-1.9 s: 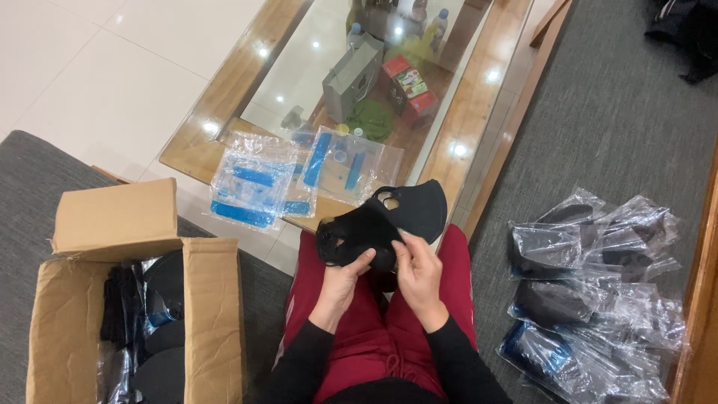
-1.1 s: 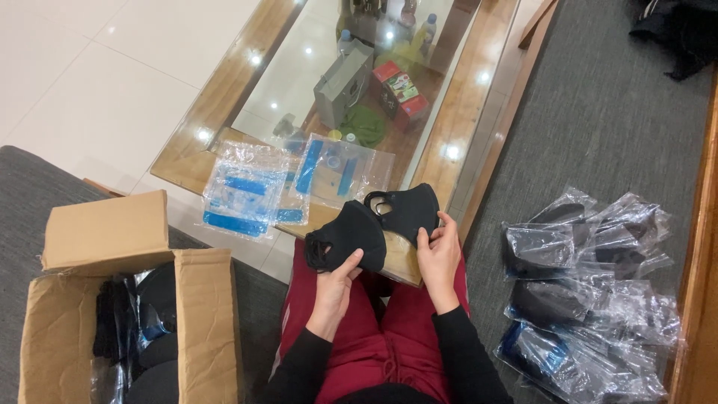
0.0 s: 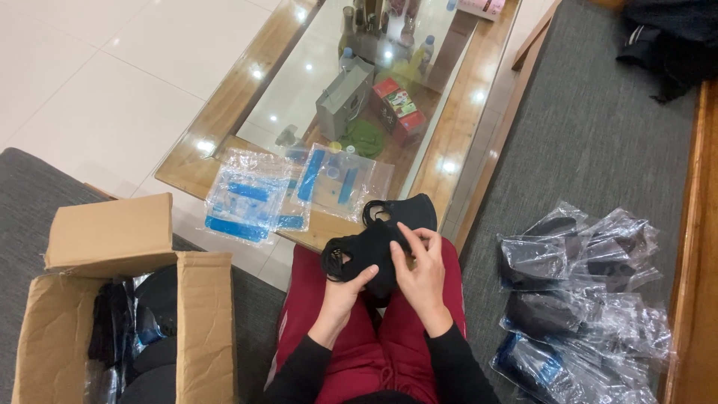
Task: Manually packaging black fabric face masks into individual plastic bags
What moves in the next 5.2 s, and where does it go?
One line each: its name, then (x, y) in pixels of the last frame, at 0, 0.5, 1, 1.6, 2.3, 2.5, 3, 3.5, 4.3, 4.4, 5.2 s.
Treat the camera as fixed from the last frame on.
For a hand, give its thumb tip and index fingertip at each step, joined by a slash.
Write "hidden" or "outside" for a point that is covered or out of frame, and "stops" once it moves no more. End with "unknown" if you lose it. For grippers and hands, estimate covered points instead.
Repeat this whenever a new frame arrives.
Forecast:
stack of black face masks: (361, 257) (363, 258) (356, 260) (338, 248) (344, 247) (346, 246) (360, 254) (366, 265) (344, 252) (343, 256) (350, 250)
black face mask: hidden hidden (364, 251) (384, 228) (407, 218) (407, 218) (409, 218) (409, 218) (409, 218) (409, 218) hidden
black face mask: hidden hidden hidden hidden hidden hidden hidden hidden (356, 244) (356, 247) (408, 219)
left hand: (380, 266)/(365, 252) (382, 269)/(368, 253) (379, 267)/(363, 254) (359, 257)/(343, 247) (359, 256)/(340, 240) (360, 256)/(341, 242) (364, 268)/(359, 256) (374, 278)/(368, 263) (368, 264)/(350, 250) (367, 264)/(351, 251) (362, 259)/(343, 243)
right hand: (393, 245)/(399, 226) (390, 250)/(400, 227) (383, 254)/(388, 248) (409, 244)/(412, 236) (423, 244)/(426, 232) (421, 242)/(424, 231) (413, 243)/(416, 228) (392, 255)/(393, 241) (378, 261)/(379, 254) (381, 259)/(381, 253) (421, 243)/(434, 227)

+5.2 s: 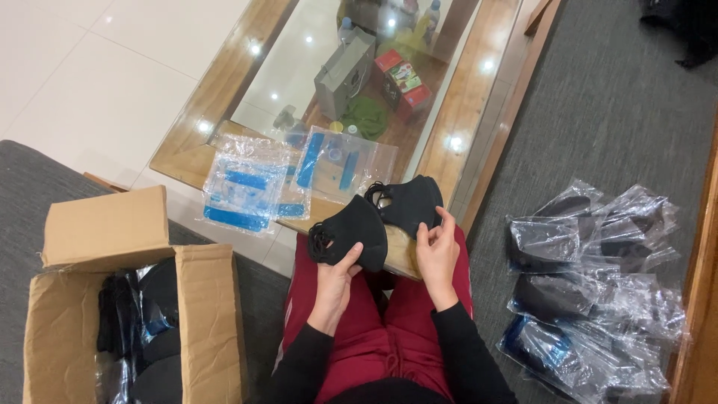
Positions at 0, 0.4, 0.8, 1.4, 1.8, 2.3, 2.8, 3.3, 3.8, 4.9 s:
stack of black face masks: (351, 236) (355, 234) (368, 248) (365, 249) (348, 239) (336, 230) (347, 237) (352, 238) (368, 250) (349, 241)
black face mask: hidden hidden hidden hidden (358, 232) (412, 199) stops
left hand: (364, 245)/(345, 229) (367, 245)/(346, 232) (384, 255)/(365, 241) (382, 257)/(367, 250) (373, 258)/(353, 240) (353, 238)/(329, 225) (362, 250)/(339, 232) (367, 248)/(345, 232) (386, 260)/(371, 247) (370, 255)/(355, 238)
right hand: (425, 228)/(438, 211) (423, 229)/(429, 215) (408, 229)/(413, 211) (390, 244)/(398, 229) (380, 251)/(380, 244) (428, 222)/(433, 215) (420, 232)/(438, 209) (417, 231)/(427, 214) (397, 236)/(401, 218) (384, 250)/(377, 246)

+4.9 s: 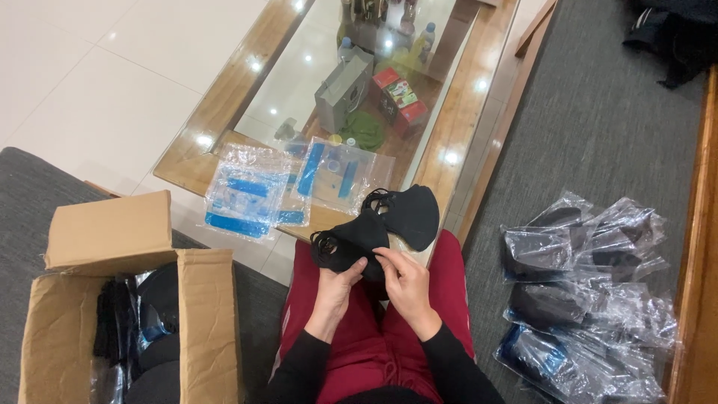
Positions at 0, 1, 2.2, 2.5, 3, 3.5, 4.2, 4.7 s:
stack of black face masks: (347, 249) (345, 244) (369, 259) (366, 264) (343, 250) (338, 244) (338, 246) (346, 245)
black face mask: (358, 239) (406, 214) (407, 214) (407, 214) (407, 214) hidden hidden hidden
black face mask: hidden hidden hidden hidden (352, 242) (396, 214) (405, 216) (406, 216)
left hand: (368, 262)/(353, 246) (359, 258)/(336, 238) (384, 271)/(370, 258) (382, 274)/(371, 262) (367, 263)/(352, 248) (353, 253)/(334, 238) (354, 255)/(336, 239) (356, 254)/(340, 240)
right hand: (381, 257)/(375, 253) (419, 242)/(435, 221) (398, 246)/(400, 226) (393, 251)/(395, 242) (377, 261)/(373, 254) (412, 241)/(409, 235) (417, 243)/(431, 224) (415, 241)/(422, 226)

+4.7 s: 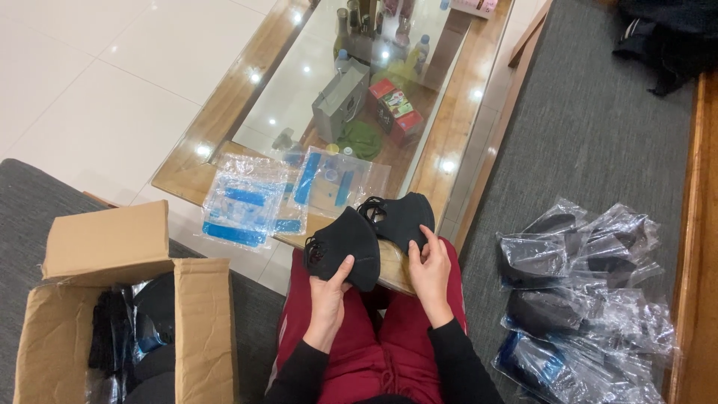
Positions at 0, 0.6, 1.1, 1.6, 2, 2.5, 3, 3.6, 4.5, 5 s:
stack of black face masks: (346, 248) (363, 254) (364, 266) (343, 253) (335, 251) (334, 249) (346, 249) (349, 256) (362, 254) (348, 250)
black face mask: hidden hidden hidden (354, 244) (377, 233) (402, 219) (403, 218) (401, 217) (399, 207) (399, 207)
left hand: (355, 257)/(340, 244) (368, 274)/(364, 255) (372, 281)/(368, 265) (356, 269)/(353, 259) (354, 260)/(340, 247) (348, 259)/(330, 245) (351, 264)/(345, 248) (352, 269)/(350, 259) (377, 264)/(363, 250) (369, 260)/(360, 250)
right hand: (414, 244)/(421, 229) (387, 260)/(396, 231) (393, 257)/(396, 246) (375, 270)/(376, 256) (401, 250)/(401, 241) (418, 245)/(429, 228) (412, 246)/(420, 226) (409, 245)/(416, 226) (392, 232)/(393, 215) (377, 259)/(375, 251)

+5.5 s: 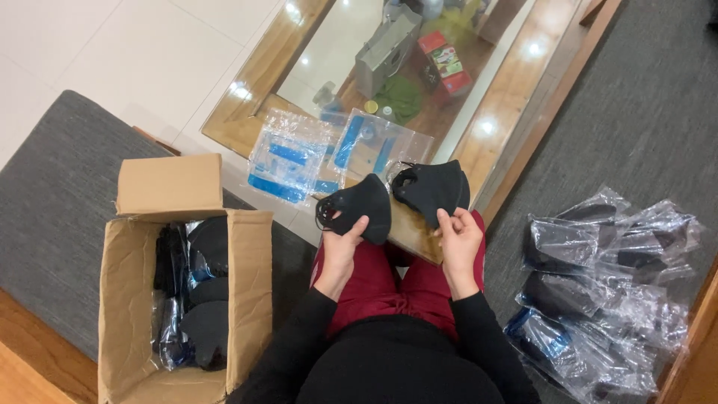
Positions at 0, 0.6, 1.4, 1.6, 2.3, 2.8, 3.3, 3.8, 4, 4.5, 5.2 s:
stack of black face masks: (358, 210) (372, 212) (380, 217) (385, 219) (376, 222) (369, 219) (358, 206) (372, 211) (374, 212) (387, 215) (369, 213)
black face mask: hidden hidden hidden hidden (385, 216) (388, 203) (434, 194) (435, 196) (434, 196) (440, 193) (440, 193)
left hand: (371, 217)/(356, 204) (380, 219)/(366, 204) (390, 228)/(377, 213) (397, 236)/(386, 219) (397, 235)/(387, 223) (387, 226)/(373, 213) (371, 218)/(356, 203) (384, 223)/(368, 210) (384, 223)/(369, 210) (397, 226)/(384, 214) (389, 220)/(379, 216)
right hand: (443, 214)/(446, 212) (442, 222)/(457, 206) (415, 224)/(423, 200) (426, 221)/(425, 203) (408, 228)/(414, 218) (419, 223)/(422, 215) (447, 219)/(456, 212) (437, 219)/(450, 201) (436, 218)/(449, 201) (436, 205)/(430, 193) (398, 233)/(403, 223)

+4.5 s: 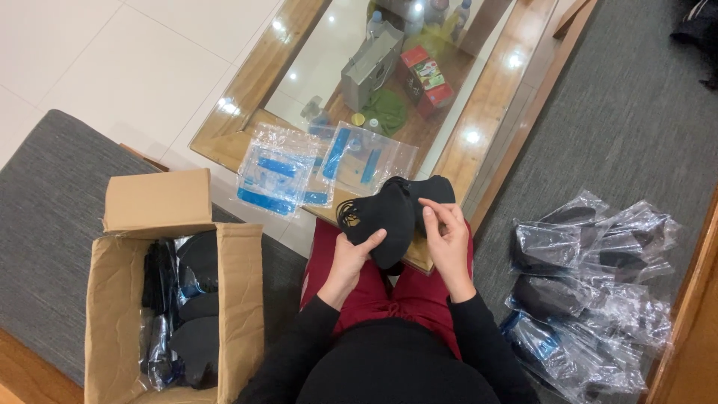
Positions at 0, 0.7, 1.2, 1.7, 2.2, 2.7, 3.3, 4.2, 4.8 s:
stack of black face masks: (379, 222) (361, 221) (357, 220) (344, 212) (361, 216) (370, 215) (383, 240) (363, 225) (355, 213)
black face mask: hidden (372, 213) (389, 209) (423, 199) (425, 198) (428, 196) (428, 196) (428, 196) hidden
black face mask: hidden hidden hidden hidden hidden hidden hidden (378, 213) (424, 199)
left hand: (389, 232)/(376, 222) (381, 227)/(371, 223) (372, 232)/(359, 221) (356, 221)/(341, 210) (370, 227)/(358, 213) (380, 224)/(363, 217) (390, 255)/(380, 248) (381, 236)/(368, 222) (367, 227)/(348, 211)
right hand: (427, 211)/(420, 199) (390, 239)/(395, 229) (410, 227)/(411, 221) (435, 223)/(452, 207) (427, 221)/(438, 203) (417, 219)/(425, 199) (406, 223)/(410, 204) (407, 230)/(407, 222) (439, 222)/(449, 214)

